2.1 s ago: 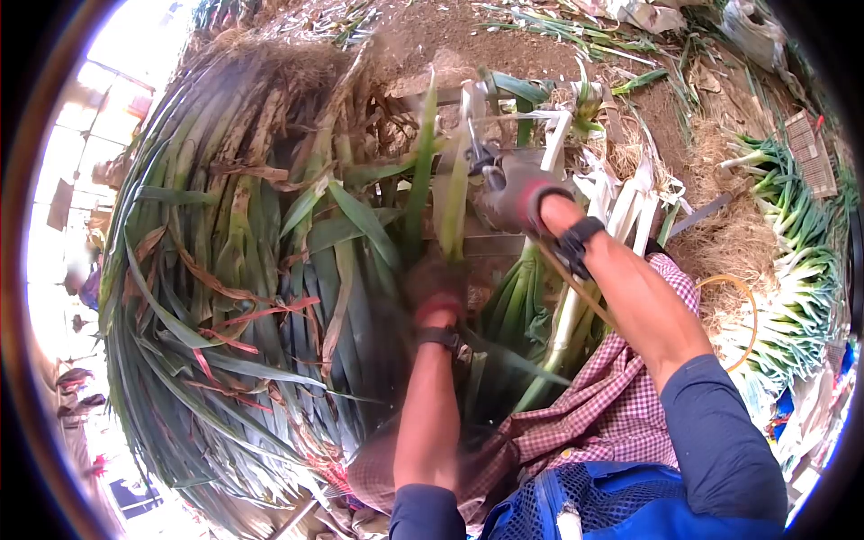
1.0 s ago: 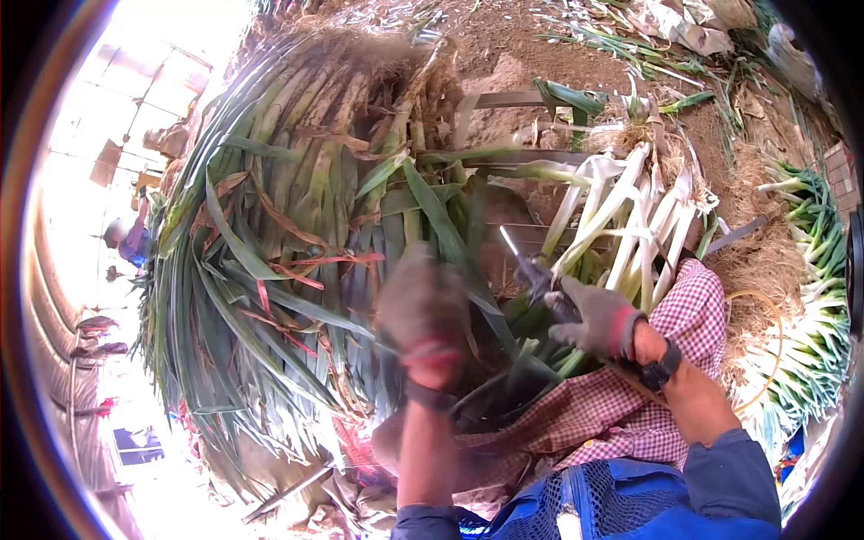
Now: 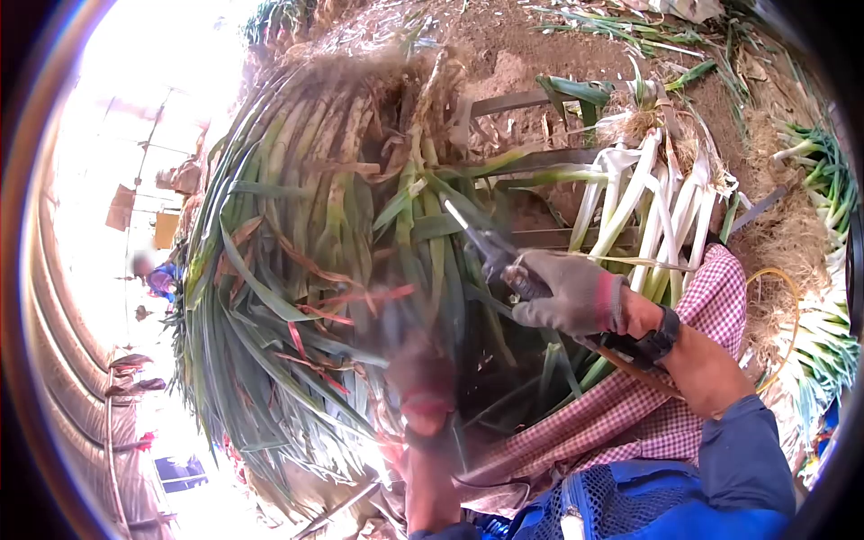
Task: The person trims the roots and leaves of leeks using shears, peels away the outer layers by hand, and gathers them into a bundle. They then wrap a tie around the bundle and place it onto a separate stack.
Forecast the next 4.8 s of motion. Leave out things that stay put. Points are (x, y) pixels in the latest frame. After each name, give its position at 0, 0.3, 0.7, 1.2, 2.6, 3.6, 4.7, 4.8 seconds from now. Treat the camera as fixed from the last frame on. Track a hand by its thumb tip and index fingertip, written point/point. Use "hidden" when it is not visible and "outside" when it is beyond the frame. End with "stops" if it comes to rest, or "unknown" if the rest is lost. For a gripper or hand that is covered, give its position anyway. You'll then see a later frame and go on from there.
air gun with metal nozzle: (497, 255) (504, 255) (502, 259) (498, 175) (547, 238) (558, 278) (570, 305) (575, 292)
long leek with green leaves: (414, 189) (425, 207) (442, 217) (439, 179) (522, 178) (543, 227) stops
leek with yellowed outer skin: hidden hidden hidden hidden hidden (443, 184) (446, 206) (445, 210)
left hand: (440, 323)/(430, 333) (470, 350)/(464, 350) (480, 367)/(464, 369) (454, 237)/(425, 229) (547, 270)/(529, 271) (434, 221)/(403, 214) (436, 258)/(408, 241) (432, 244)/(406, 234)
right hand: (523, 299)/(524, 266) (522, 311)/(528, 277) (522, 301)/(531, 265) (509, 220)/(522, 206) (560, 284)/(569, 247) (581, 326)/(585, 284) (597, 349)/(588, 298) (597, 349)/(589, 300)

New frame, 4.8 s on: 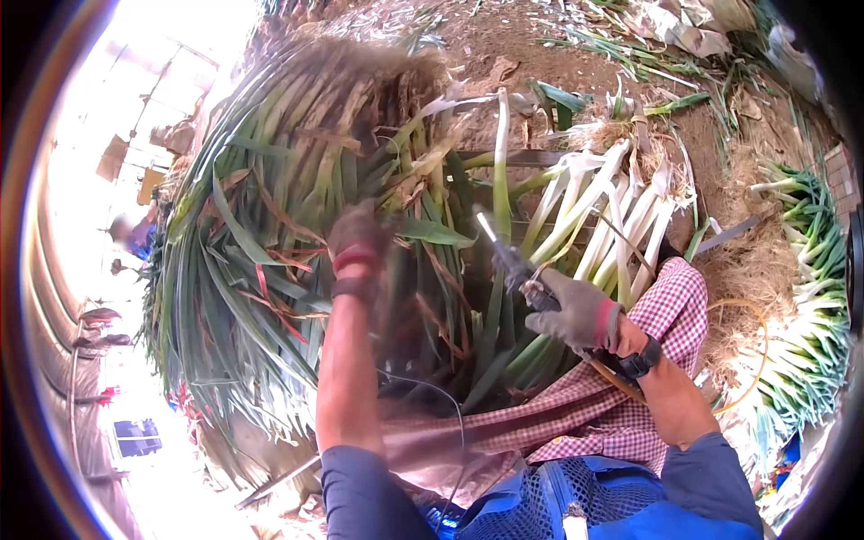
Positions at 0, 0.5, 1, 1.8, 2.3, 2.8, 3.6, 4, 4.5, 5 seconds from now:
air gun with metal nozzle: (517, 269) (511, 267) (488, 278) (487, 170) (537, 235) (525, 224) (507, 249) (481, 213) (474, 173) (522, 281)
leek with yellowed outer skin: (412, 185) (427, 196) (452, 224) (461, 204) (469, 218) (541, 224) (527, 219) hidden hidden hidden
leek with broad branching leaves: hidden hidden hidden hidden hidden (550, 210) (523, 223) stops
slender leek: hidden hidden hidden hidden hidden (443, 189) (448, 205) (443, 196) (448, 186) (469, 200)
left hand: (396, 215)/(374, 203) (418, 224)/(397, 227) (449, 260)/(426, 242) (458, 247)/(440, 233) (477, 271)/(458, 259) (558, 311)/(546, 306) (454, 242)/(435, 223) (462, 241)/(438, 222) (465, 245)/(442, 228) (470, 246)/(452, 246)
right hand: (533, 323)/(531, 279) (527, 313)/(531, 283) (504, 319)/(506, 292) (483, 193)/(499, 195) (536, 278)/(544, 254) (538, 270)/(545, 234) (528, 294)/(528, 252) (489, 242)/(501, 221) (479, 198)/(492, 188) (541, 323)/(546, 286)

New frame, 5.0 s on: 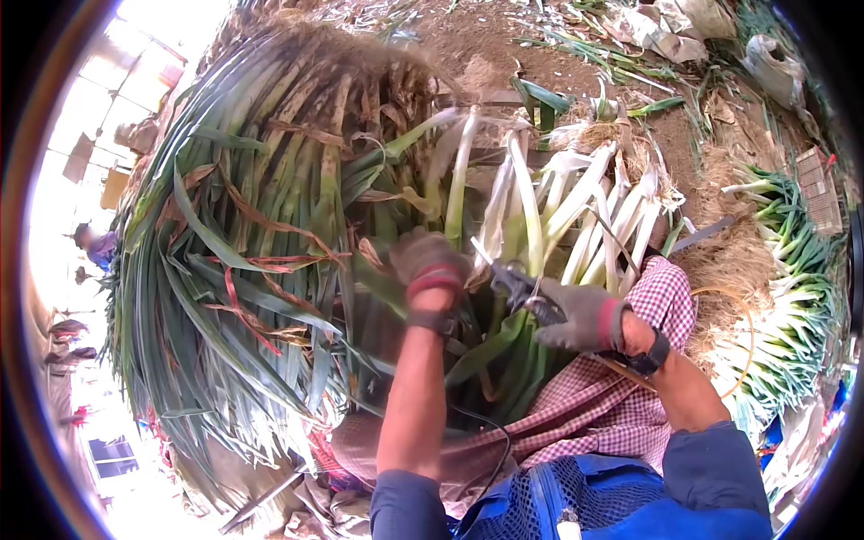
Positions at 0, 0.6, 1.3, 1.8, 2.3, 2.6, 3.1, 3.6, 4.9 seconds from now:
air gun with metal nozzle: (517, 286) (559, 276) (575, 282) (561, 302) (574, 304) (587, 293) (580, 285) (573, 273) (532, 245)
slender leek: (456, 200) (450, 223) (468, 192) (468, 192) hidden hidden hidden hidden hidden
left hand: (455, 249)/(435, 249) (475, 293)/(463, 280) (467, 202)/(457, 196) (484, 250)/(464, 254) (487, 251)/(484, 257) (492, 247)/(495, 227) (658, 410)/(669, 382) (522, 281)/(500, 257) (439, 194)/(406, 147)
right hand: (540, 330)/(542, 291) (572, 321)/(575, 278) (592, 328)/(586, 293) (586, 349)/(577, 305) (591, 354)/(574, 309) (609, 346)/(590, 300) (598, 335)/(588, 293) (587, 316)/(585, 279) (549, 300)/(551, 264)

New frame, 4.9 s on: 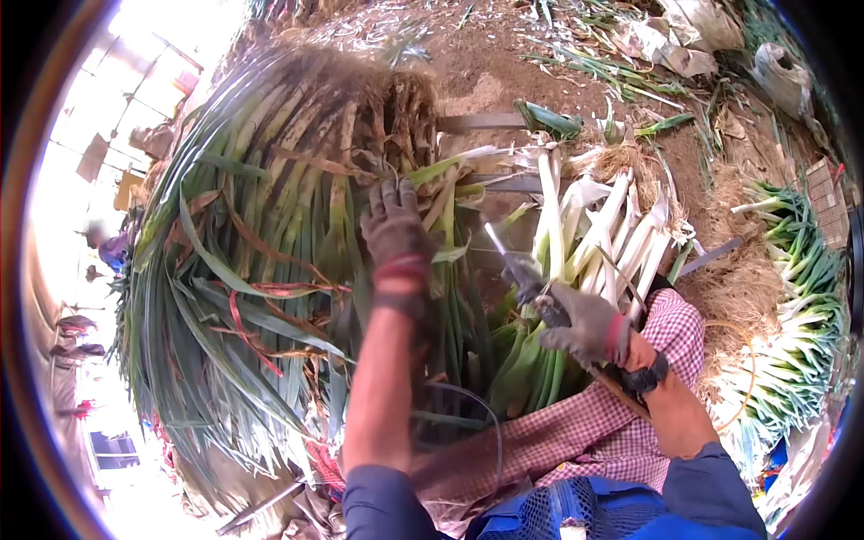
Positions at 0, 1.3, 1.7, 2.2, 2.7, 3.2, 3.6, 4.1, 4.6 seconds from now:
air gun with metal nozzle: (527, 281) (584, 250) (528, 287) (560, 250) (510, 300) (499, 300) (474, 237) (465, 179) (468, 181)
thin green leek: (439, 169) (314, 63) (465, 66) stops
straight pale leek: hidden hidden (445, 205) (463, 212) (449, 220) (504, 247) (486, 270) stops
leek with brownish skin: hidden hidden hidden hidden hidden (441, 204) (437, 197) (443, 192) (457, 214)
left hand: (437, 225)/(404, 179) (424, 69)/(422, 85) (461, 256)/(448, 252) (459, 132)/(454, 107) (453, 261)/(441, 250) (500, 343)/(485, 332) (448, 246)/(441, 232) (454, 239)/(446, 238) (464, 277)/(450, 265)
right hand: (541, 338)/(546, 298) (586, 304)/(589, 271) (546, 331)/(550, 297) (564, 299)/(565, 265) (532, 339)/(535, 305) (526, 335)/(528, 296) (487, 263)/(494, 240) (477, 207)/(487, 189) (485, 209)/(491, 199)

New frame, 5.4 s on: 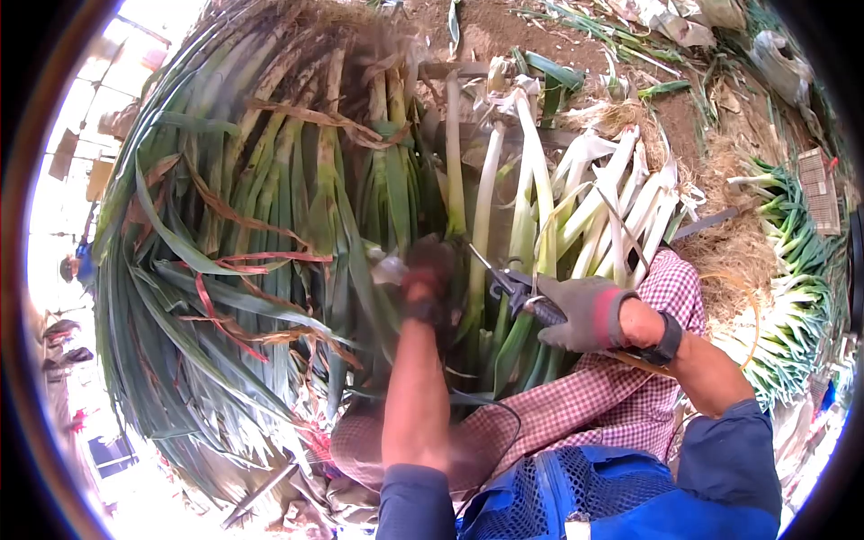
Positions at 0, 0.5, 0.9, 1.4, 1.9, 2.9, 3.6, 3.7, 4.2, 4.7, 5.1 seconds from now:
air gun with metal nozzle: (517, 290) (500, 216) (481, 174) (465, 221) (431, 193) (476, 154) (544, 205) (537, 213) (528, 216) (490, 232) (484, 226)
leek with broad branching leaves: (545, 209) (545, 209) (545, 209) (616, 182) hidden hidden hidden hidden hidden hidden hidden
straight pale leek: (482, 223) (482, 223) (482, 223) (575, 186) hidden hidden hidden hidden hidden hidden hidden
leek with brownish skin: (455, 189) (458, 192) (458, 196) (549, 179) hidden hidden hidden hidden hidden hidden hidden
thick leafy leek: hidden hidden (394, 169) (394, 169) (378, 139) (450, 168) (504, 185) (504, 186) (545, 174) (530, 167) (530, 167)
left hand: (456, 235)/(444, 236) (441, 246)/(442, 247) (444, 242)/(445, 244) (530, 267)/(526, 258) (386, 162)/(368, 155) (470, 237)/(445, 227) (497, 258)/(473, 246) (499, 259)/(474, 248) (502, 248)/(489, 231) (441, 187)/(422, 183) (421, 198)/(421, 199)
right hand: (547, 328)/(540, 275) (523, 252)/(527, 224) (497, 212)/(497, 175) (501, 269)/(504, 223) (459, 232)/(464, 198) (487, 188)/(499, 155) (546, 245)/(558, 218) (546, 258)/(555, 229) (542, 262)/(547, 226) (512, 273)/(517, 234) (501, 264)/(504, 224)

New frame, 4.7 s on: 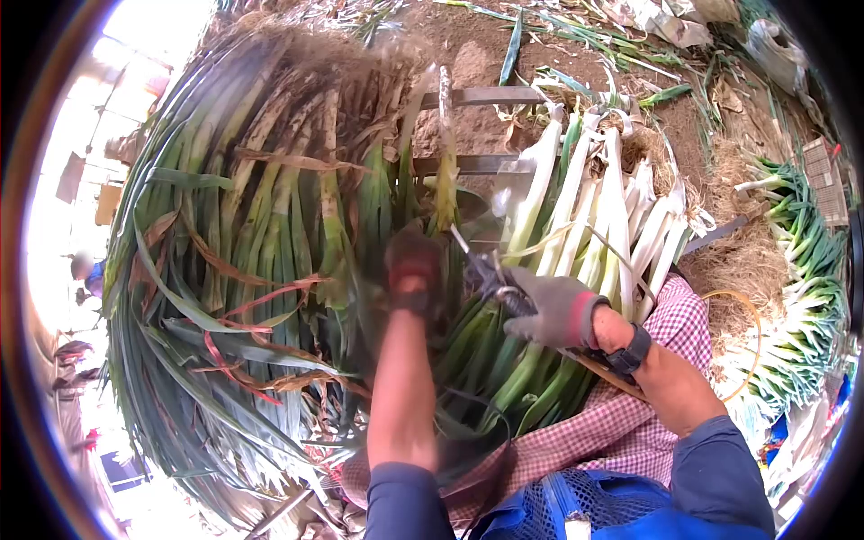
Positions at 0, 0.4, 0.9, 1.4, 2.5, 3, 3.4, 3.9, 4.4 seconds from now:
air gun with metal nozzle: (491, 278) (485, 273) (465, 150) (464, 159) (479, 201) (408, 291) (376, 241) (394, 172) (430, 315)
leek with yellow-green sheath: (445, 182) (440, 191) (435, 172) (433, 166) (483, 191) (496, 223) stops
leek with dirt-streaked stalk: (331, 209) (331, 209) (331, 209) (331, 209) (331, 209) (331, 209) (330, 209) (354, 207) (368, 221)
left hand: (443, 226)/(424, 222) (423, 239)/(423, 238) (433, 236)/(417, 231) (455, 217)/(429, 211) (501, 283)/(479, 276) (376, 300)/(368, 285) (352, 254)/(333, 238) (368, 266)/(341, 247) (387, 283)/(363, 263)
right hand: (514, 321)/(519, 278) (502, 311)/(506, 268) (473, 180)/(487, 161) (474, 192)/(486, 170) (492, 240)/(498, 217) (448, 345)/(441, 292) (401, 282)/(408, 245) (409, 214)/(421, 196) (460, 352)/(461, 309)

